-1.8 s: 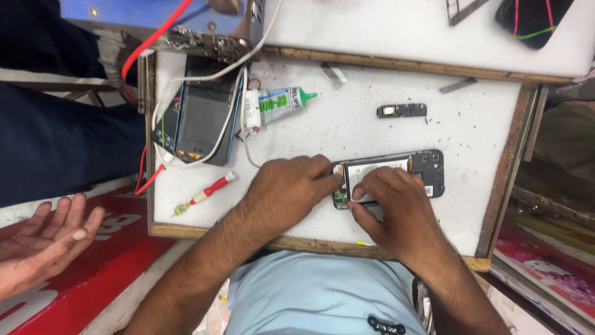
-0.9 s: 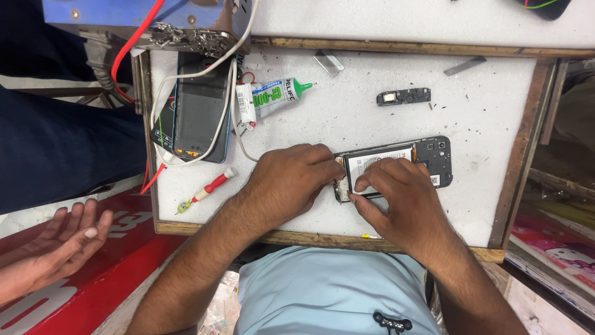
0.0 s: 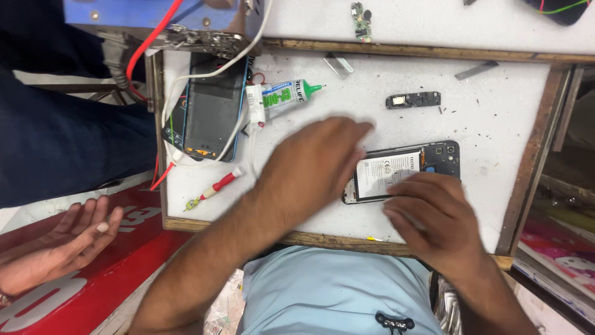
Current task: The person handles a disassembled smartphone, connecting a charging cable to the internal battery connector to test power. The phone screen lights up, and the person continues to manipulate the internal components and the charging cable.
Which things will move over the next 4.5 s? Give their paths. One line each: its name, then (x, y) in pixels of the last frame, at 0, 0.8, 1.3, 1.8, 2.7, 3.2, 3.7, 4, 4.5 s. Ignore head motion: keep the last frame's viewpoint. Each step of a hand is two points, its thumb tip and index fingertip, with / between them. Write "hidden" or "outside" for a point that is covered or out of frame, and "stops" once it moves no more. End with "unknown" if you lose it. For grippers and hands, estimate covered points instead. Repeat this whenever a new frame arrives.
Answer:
opened smartphone with exposed white battery: (402, 172) (381, 210) (366, 232) (396, 220) (408, 210) (412, 203) (418, 200) (415, 195) (407, 209)
left hand: (353, 156)/(362, 128) (355, 220)/(366, 192) (337, 242)/(357, 240) (367, 253)/(376, 220) (274, 114)/(271, 94) outside outside outside (363, 189)/(382, 169)
right hand: (392, 212)/(395, 205) (372, 250)/(387, 250) (376, 255)/(390, 250) (405, 243)/(417, 236) (425, 238)/(436, 222) (420, 210)/(437, 214) (412, 216)/(439, 212) (417, 212)/(440, 210) (424, 228)/(434, 221)

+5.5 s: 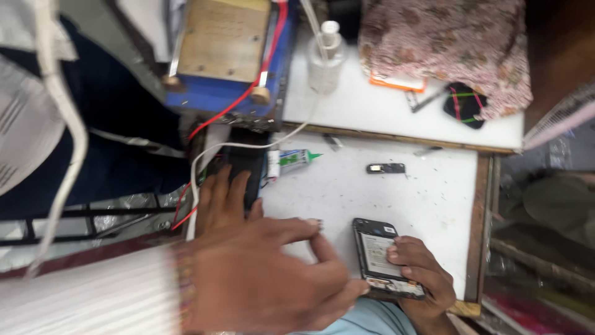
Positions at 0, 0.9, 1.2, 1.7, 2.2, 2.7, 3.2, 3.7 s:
blue-edged black phone back cover: (237, 181) (320, 202) (317, 199) (317, 199) (318, 191) (322, 194) (321, 199) (316, 214)
left hand: (318, 251)/(373, 262) (296, 242)/(306, 212) (278, 207)/(269, 175) (246, 170)/(239, 131) (336, 222)/(336, 197) (334, 220)/(335, 203) (334, 218)/(338, 205) (251, 308)/(261, 296)
right hand: (388, 279)/(405, 267) (396, 272)/(411, 266) (392, 274)/(404, 264) (396, 276)/(403, 265) (397, 264)/(402, 259) (396, 265)/(400, 264) stops

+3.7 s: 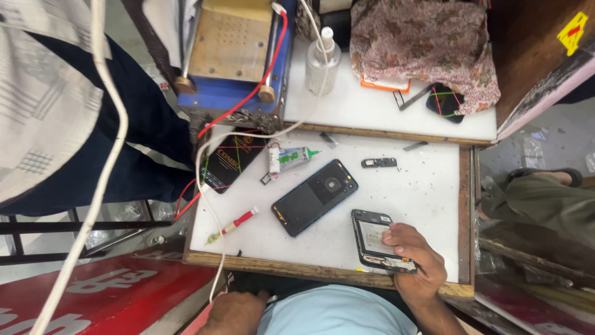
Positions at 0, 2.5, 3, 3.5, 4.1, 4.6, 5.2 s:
right hand: (391, 250)/(396, 246) (390, 247)/(383, 249) (385, 248)/(384, 248) (392, 253)/(388, 248) (403, 249)/(389, 243) (394, 253)/(398, 257) (394, 253)/(398, 257)

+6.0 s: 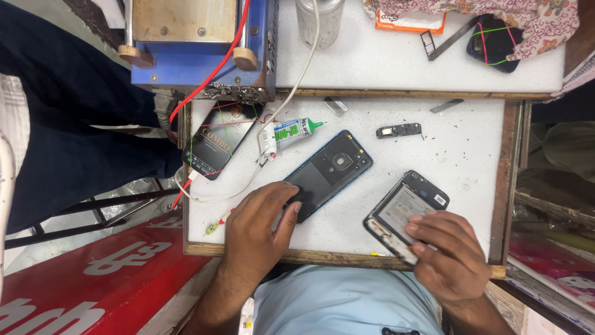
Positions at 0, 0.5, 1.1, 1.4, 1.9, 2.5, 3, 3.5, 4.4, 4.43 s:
opened smartphone with exposed white battery: (407, 216) (395, 215) (405, 207) (402, 205) (396, 199) (401, 198) (395, 200) (389, 200) stops
left hand: (297, 208)/(293, 190) (372, 253)/(374, 226) (377, 250)/(380, 229) (359, 244)/(365, 229) (344, 235)/(351, 219) (341, 233)/(351, 218) (320, 218)/(319, 205) (323, 222)/(322, 206) (327, 234)/(329, 221) (328, 234)/(330, 222)
right hand: (411, 239)/(414, 241) (402, 237)/(404, 239) (399, 237)/(406, 243) (392, 243)/(385, 238) (383, 247)/(373, 231) (433, 222)/(431, 212) (419, 220)/(417, 213) (427, 214)/(426, 208) (435, 208)/(432, 196) (436, 208)/(431, 196)

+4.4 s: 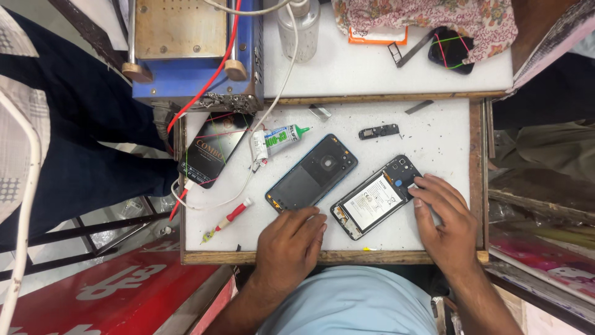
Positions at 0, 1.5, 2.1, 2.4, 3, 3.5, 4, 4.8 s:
opened smartphone with exposed white battery: (377, 197) (377, 197) (377, 197) (377, 197) (377, 197) (377, 197) (376, 197) (370, 185)
blue-edged black phone back cover: (311, 176) (311, 176) (311, 176) (311, 176) (311, 176) (311, 176) (311, 176) (301, 160)
left hand: (322, 230)/(323, 217) (283, 226)/(279, 195) (298, 262)/(295, 253) (315, 256)/(311, 249) (318, 245)/(317, 238) (318, 243)/(317, 236) (349, 245)/(341, 208) (309, 189)/(299, 157)

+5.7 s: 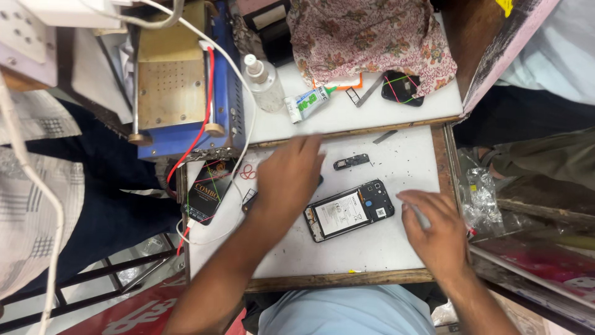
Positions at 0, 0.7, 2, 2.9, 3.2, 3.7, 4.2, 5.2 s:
blue-edged black phone back cover: (281, 190) (281, 190) (281, 190) (260, 198) (257, 198) (217, 189) stops
left hand: (320, 159)/(316, 140) (276, 237)/(271, 226) (277, 216)/(279, 211) (278, 218)/(276, 212) (283, 216)/(283, 210) (250, 188)/(245, 163) (401, 69)/(385, 9) (297, 254)/(296, 237)
right hand: (404, 206)/(399, 194) (371, 179)/(370, 176) (291, 219)/(287, 204) (303, 194)/(299, 182) (308, 205)/(299, 193) (353, 196)/(351, 187) (386, 192)/(387, 185) (328, 247)/(318, 231)

